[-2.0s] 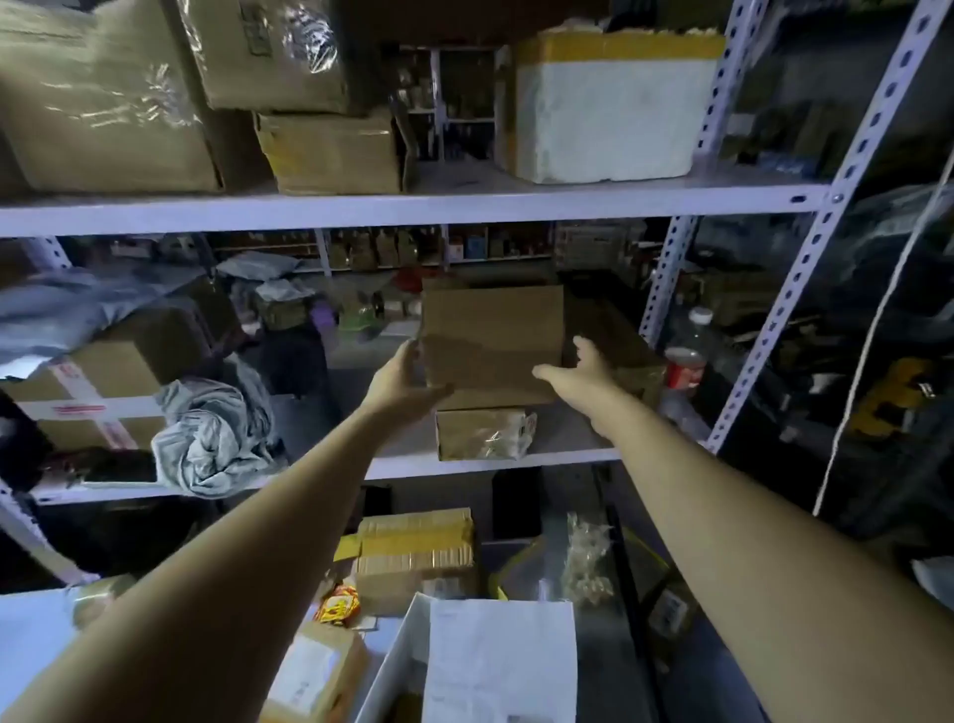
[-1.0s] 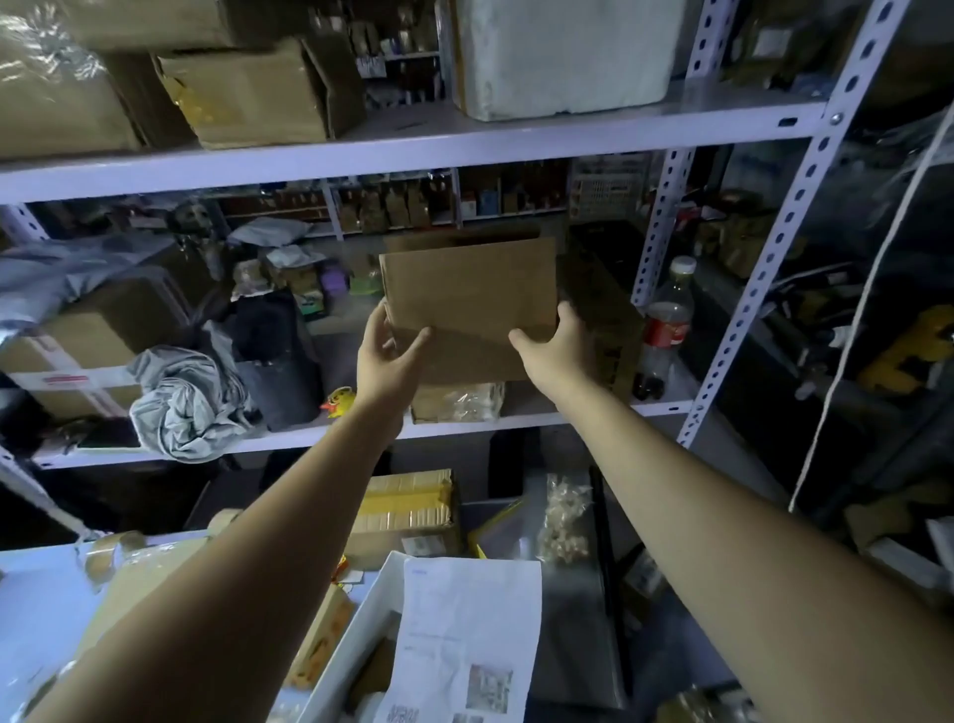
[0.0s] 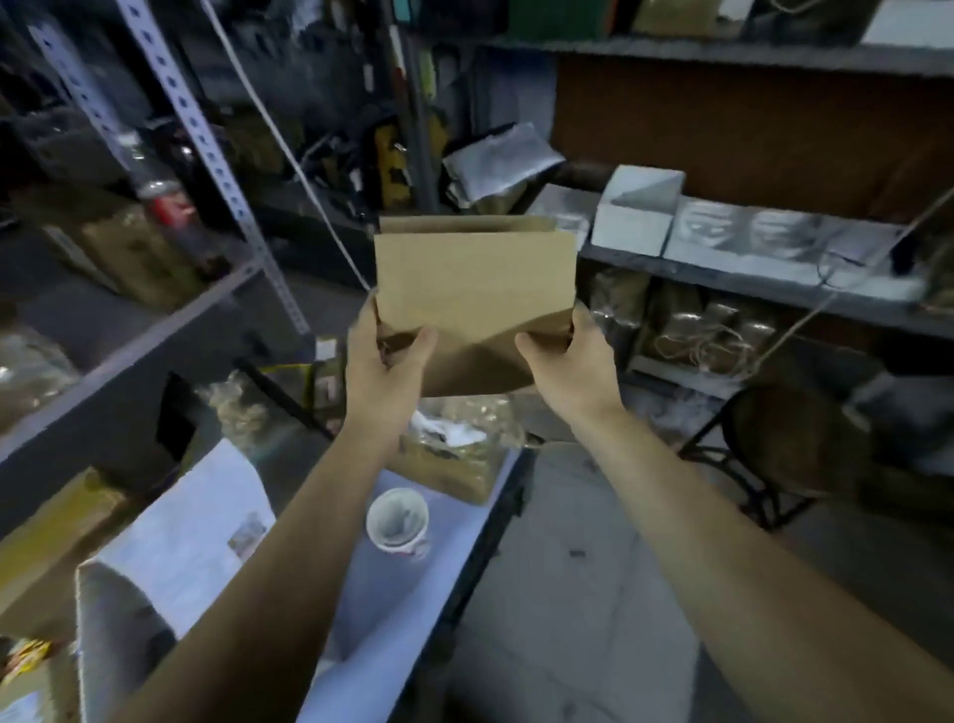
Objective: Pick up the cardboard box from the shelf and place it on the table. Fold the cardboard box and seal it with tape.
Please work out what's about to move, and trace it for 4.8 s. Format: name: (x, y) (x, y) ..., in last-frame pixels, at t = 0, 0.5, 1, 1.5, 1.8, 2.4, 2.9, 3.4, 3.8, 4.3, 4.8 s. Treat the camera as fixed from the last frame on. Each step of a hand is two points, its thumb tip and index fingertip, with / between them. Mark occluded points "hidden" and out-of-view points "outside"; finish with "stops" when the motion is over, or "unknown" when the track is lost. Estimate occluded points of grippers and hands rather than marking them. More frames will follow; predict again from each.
brown cardboard box: (474, 306) outside outside hidden hidden hidden hidden outside outside outside outside
left hand: (429, 327)/(397, 291) (948, 389)/(854, 322) outside outside unknown
right hand: (525, 330)/(550, 314) outside outside unknown

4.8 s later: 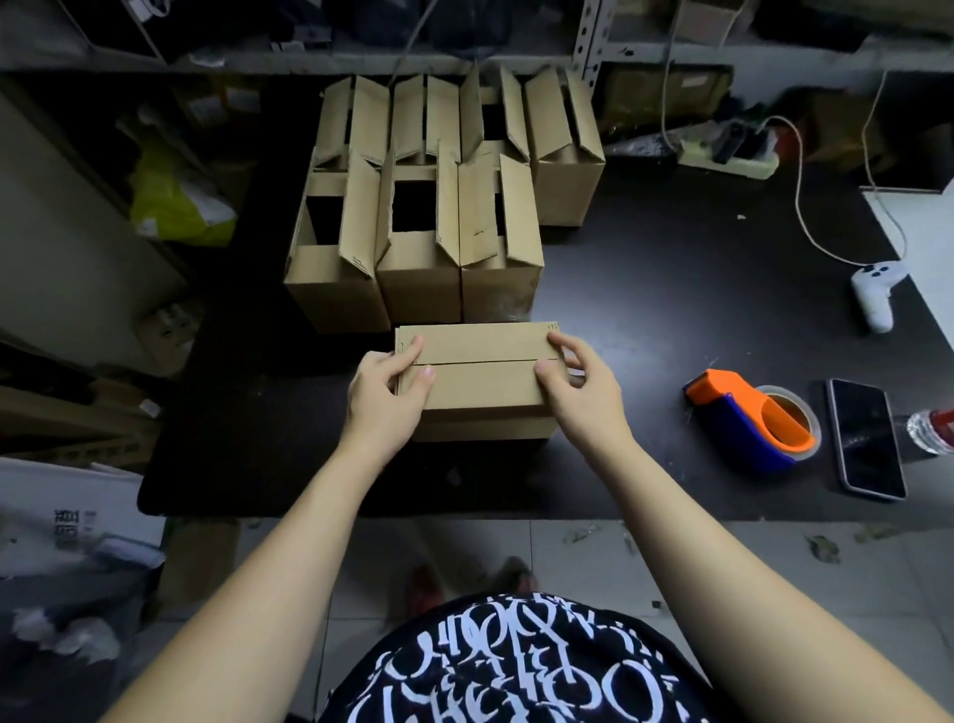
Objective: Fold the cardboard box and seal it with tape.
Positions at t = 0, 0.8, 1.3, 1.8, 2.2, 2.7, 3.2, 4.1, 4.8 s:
brown cardboard box: (477, 377) (506, 373) (522, 373) (504, 384) (504, 393) (504, 393) (504, 393) (507, 379) (509, 376)
orange and blue tape dispenser: (753, 420) (749, 410) (695, 372) (553, 340) (534, 346) (537, 352) (543, 339) (568, 334) (542, 314)
left hand: (428, 367)/(420, 339) (442, 361)/(436, 332) (462, 356)/(453, 328) (463, 358)/(451, 330) (444, 319)/(440, 285) (472, 306)/(492, 307) (484, 284)/(495, 296) (469, 359)/(451, 287) (457, 361)/(444, 308)
right hand: (546, 358)/(548, 335) (715, 418)/(748, 424) (680, 383)/(715, 383) (546, 350)/(569, 341) (520, 352)/(549, 332) (527, 375)/(562, 353) (531, 376)/(568, 350) (543, 373)/(591, 340) (540, 370)/(558, 286)

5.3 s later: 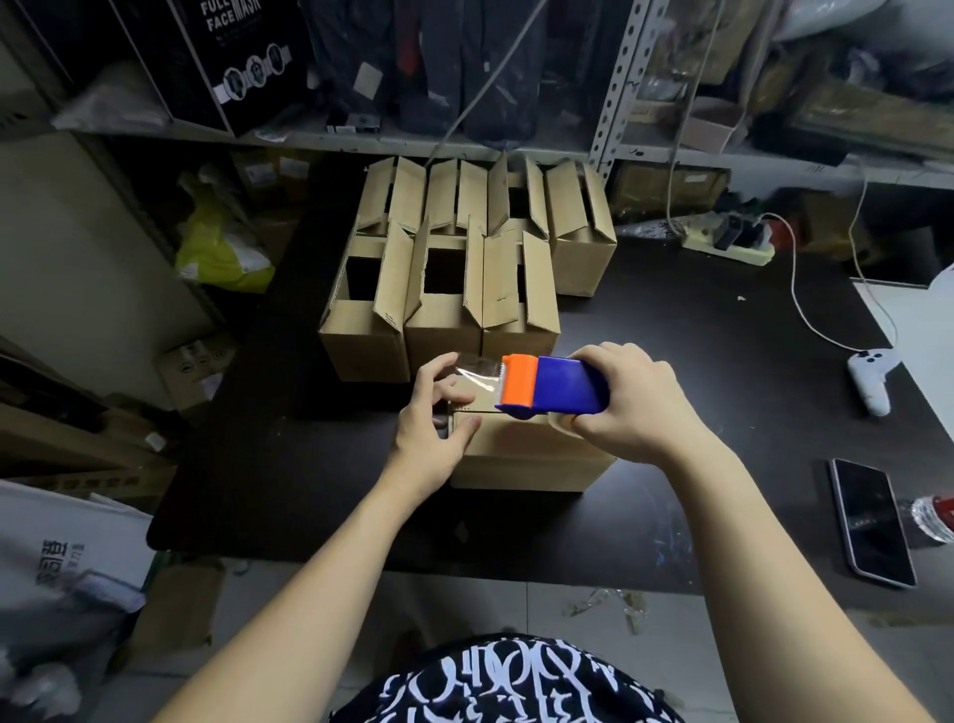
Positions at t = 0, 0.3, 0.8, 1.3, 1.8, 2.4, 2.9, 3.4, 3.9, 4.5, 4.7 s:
brown cardboard box: (525, 434) (524, 435) (521, 434) (521, 434) (522, 431) (531, 435) (535, 432) (539, 426) (542, 420) (549, 415) (549, 414)
orange and blue tape dispenser: (555, 388) (554, 387) (543, 390) (539, 390) (543, 388) (563, 390) (582, 393) (653, 416) (656, 420) (659, 436) (681, 440)
left hand: (476, 418)/(453, 358) (465, 409)/(454, 371) (434, 389)/(436, 385) (436, 404)/(443, 405) (453, 418)/(452, 389) (475, 427)/(451, 390) (482, 423)/(476, 382) (486, 423)/(487, 379) (520, 391)/(492, 379) (526, 384)/(496, 371) (528, 384)/(498, 370)
right hand: (557, 419)/(565, 372) (539, 395)/(564, 377) (530, 383)/(554, 368) (537, 387)/(548, 367) (540, 383)/(545, 357) (560, 376)/(542, 360) (577, 378)/(564, 363) (655, 410)/(642, 397) (661, 427)/(650, 405) (666, 442)/(677, 459) (678, 440)/(699, 459)

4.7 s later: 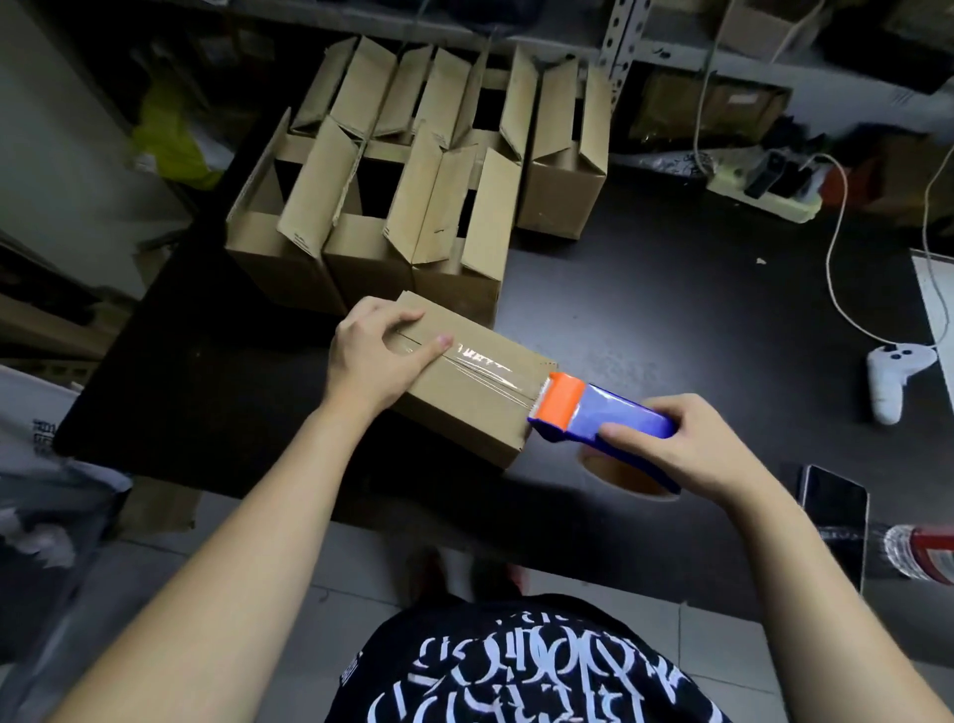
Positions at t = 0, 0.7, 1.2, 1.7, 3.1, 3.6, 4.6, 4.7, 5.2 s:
brown cardboard box: (459, 376) (467, 376) (468, 374) (474, 374) (522, 385) stops
orange and blue tape dispenser: (608, 426) (600, 451) (599, 433) (611, 429) (630, 415) (609, 417) (628, 458) (627, 456) (623, 463)
left hand: (446, 337)/(421, 316) (448, 337)/(427, 313) (450, 337)/(427, 313) (454, 334)/(432, 315) (555, 325)/(566, 312) (574, 344)/(582, 352) (562, 305)/(568, 308) (560, 296)/(564, 300) (566, 315)/(571, 315)
right hand: (600, 427)/(626, 451) (599, 461)/(615, 476) (582, 444)/(627, 448) (596, 425)/(644, 460) (606, 442)/(650, 450) (572, 448)/(635, 449) (603, 479)/(646, 491) (605, 478)/(643, 490) (602, 479)/(629, 503)

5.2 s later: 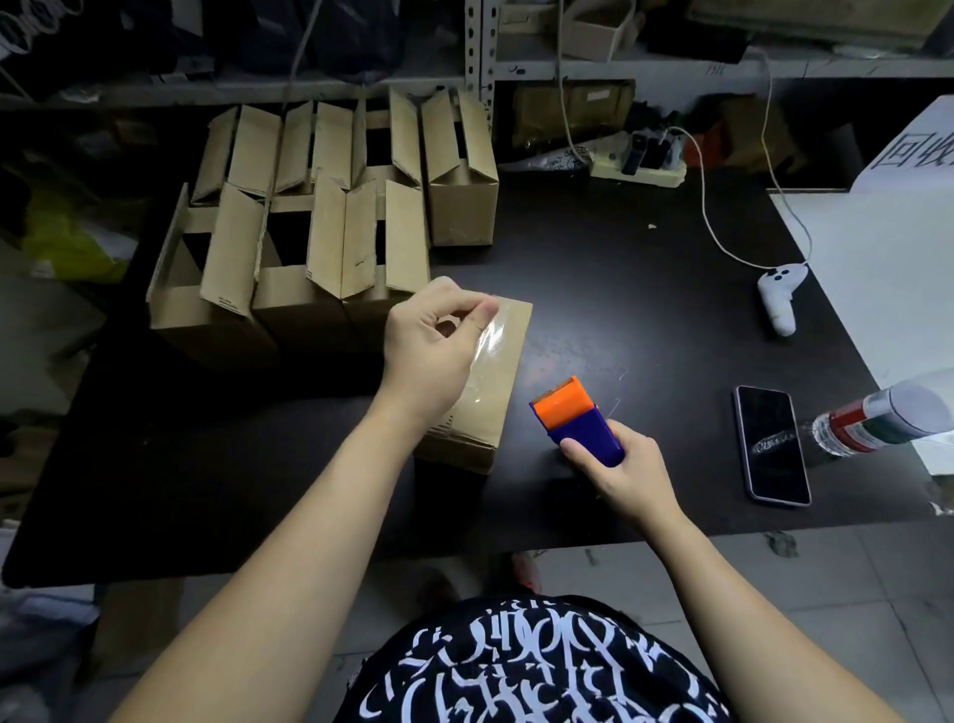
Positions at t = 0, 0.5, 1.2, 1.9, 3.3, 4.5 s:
left hand: (486, 304)/(491, 303) (537, 350)/(540, 352) (483, 332)/(487, 333) (417, 383)/(436, 380) (383, 395)/(386, 398) (403, 418)/(400, 408)
right hand: (564, 445)/(591, 459) (562, 423)/(600, 456) (582, 417)/(600, 429) (443, 434)/(438, 423) (506, 427)/(506, 436) (496, 441)/(504, 440)

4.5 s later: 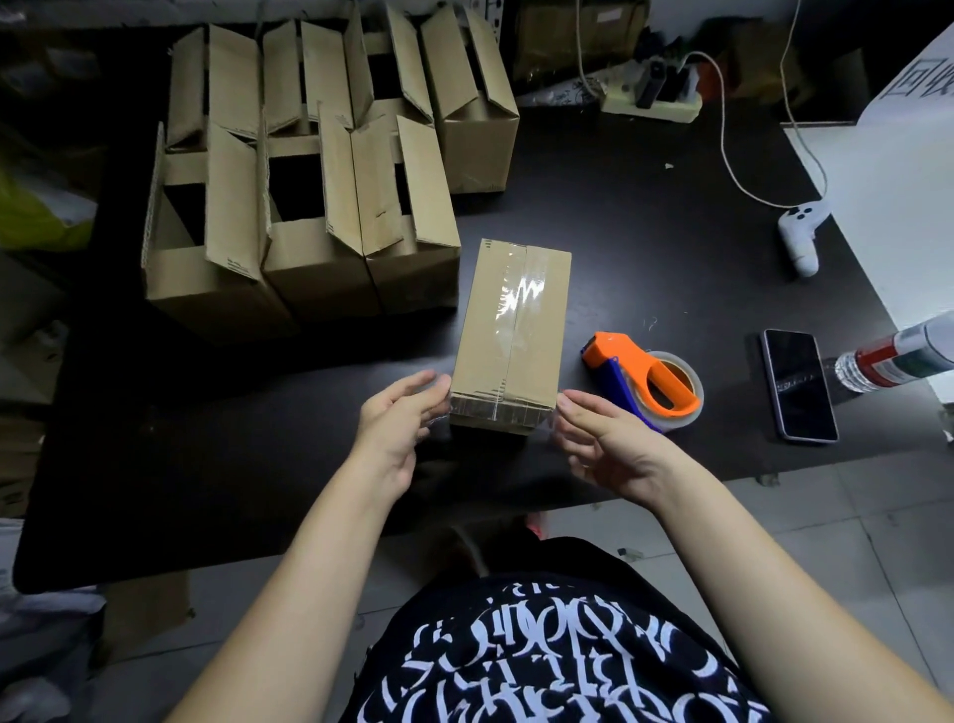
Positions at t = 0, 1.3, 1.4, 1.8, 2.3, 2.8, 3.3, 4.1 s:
brown cardboard box: (511, 334) (511, 334) (511, 334) (511, 334) (511, 334) (539, 315) (546, 314) (522, 340)
left hand: (447, 384)/(441, 373) (482, 395)/(483, 388) (479, 388)/(481, 383) (479, 397)/(482, 389) (491, 389)/(498, 362) (537, 394)/(537, 373) (502, 282)/(476, 235) (480, 334)/(447, 298)
right hand: (551, 401)/(549, 399) (575, 393)/(572, 382) (576, 390)/(574, 376) (570, 388)/(566, 384) (561, 387)/(573, 385) (599, 376)/(614, 354) (573, 396)/(590, 369) (570, 408)/(604, 343)

